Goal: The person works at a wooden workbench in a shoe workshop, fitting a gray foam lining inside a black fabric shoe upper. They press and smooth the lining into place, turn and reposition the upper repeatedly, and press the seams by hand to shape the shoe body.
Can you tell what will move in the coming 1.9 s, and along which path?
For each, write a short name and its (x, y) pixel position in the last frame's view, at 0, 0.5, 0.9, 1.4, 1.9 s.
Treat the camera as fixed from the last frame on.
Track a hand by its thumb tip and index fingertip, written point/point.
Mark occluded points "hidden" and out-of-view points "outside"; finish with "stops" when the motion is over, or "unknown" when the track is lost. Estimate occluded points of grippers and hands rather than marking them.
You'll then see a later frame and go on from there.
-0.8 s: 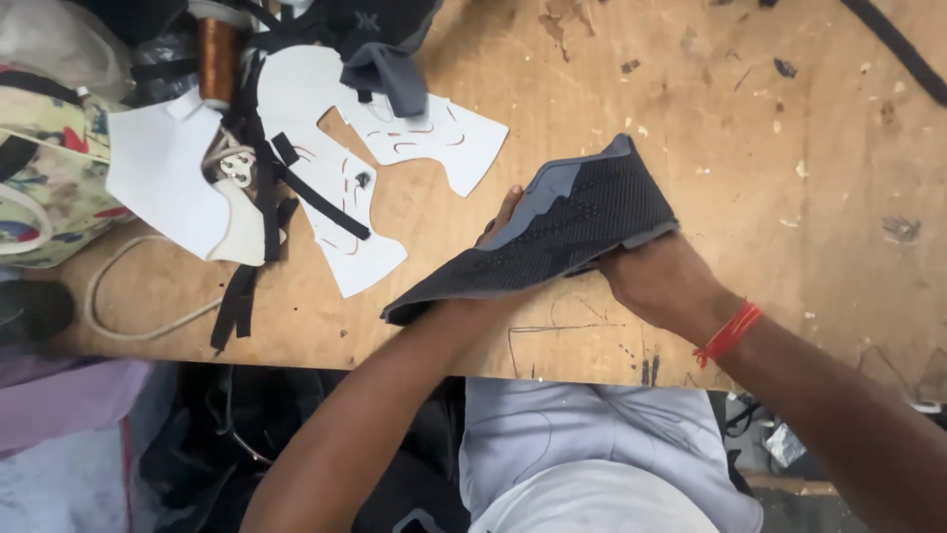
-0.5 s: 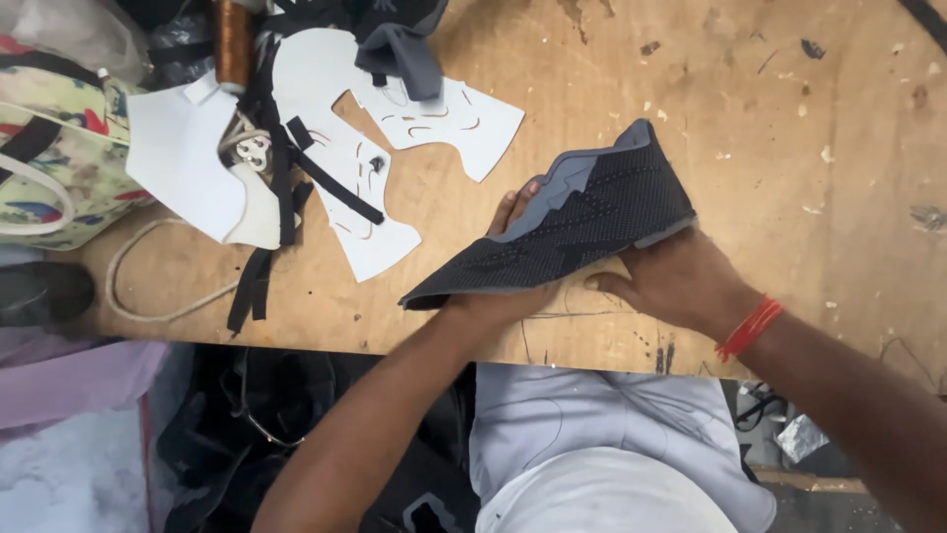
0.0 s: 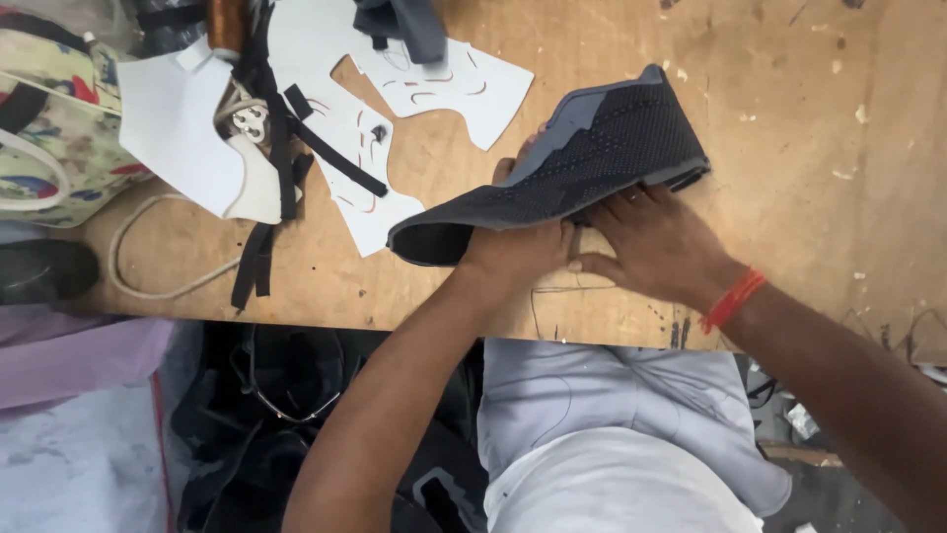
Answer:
black fabric shoe upper with gray lining: (574, 166) (592, 164) (573, 177) (554, 180) (639, 179)
left hand: (571, 213)/(577, 159) (600, 269)/(592, 226) (612, 277)/(595, 241) (616, 259)/(602, 198) (568, 214)/(576, 178)
right hand: (573, 264)/(585, 204) (588, 218)/(578, 182) (574, 245)/(547, 209) (640, 140)/(624, 111) (596, 216)/(568, 191)

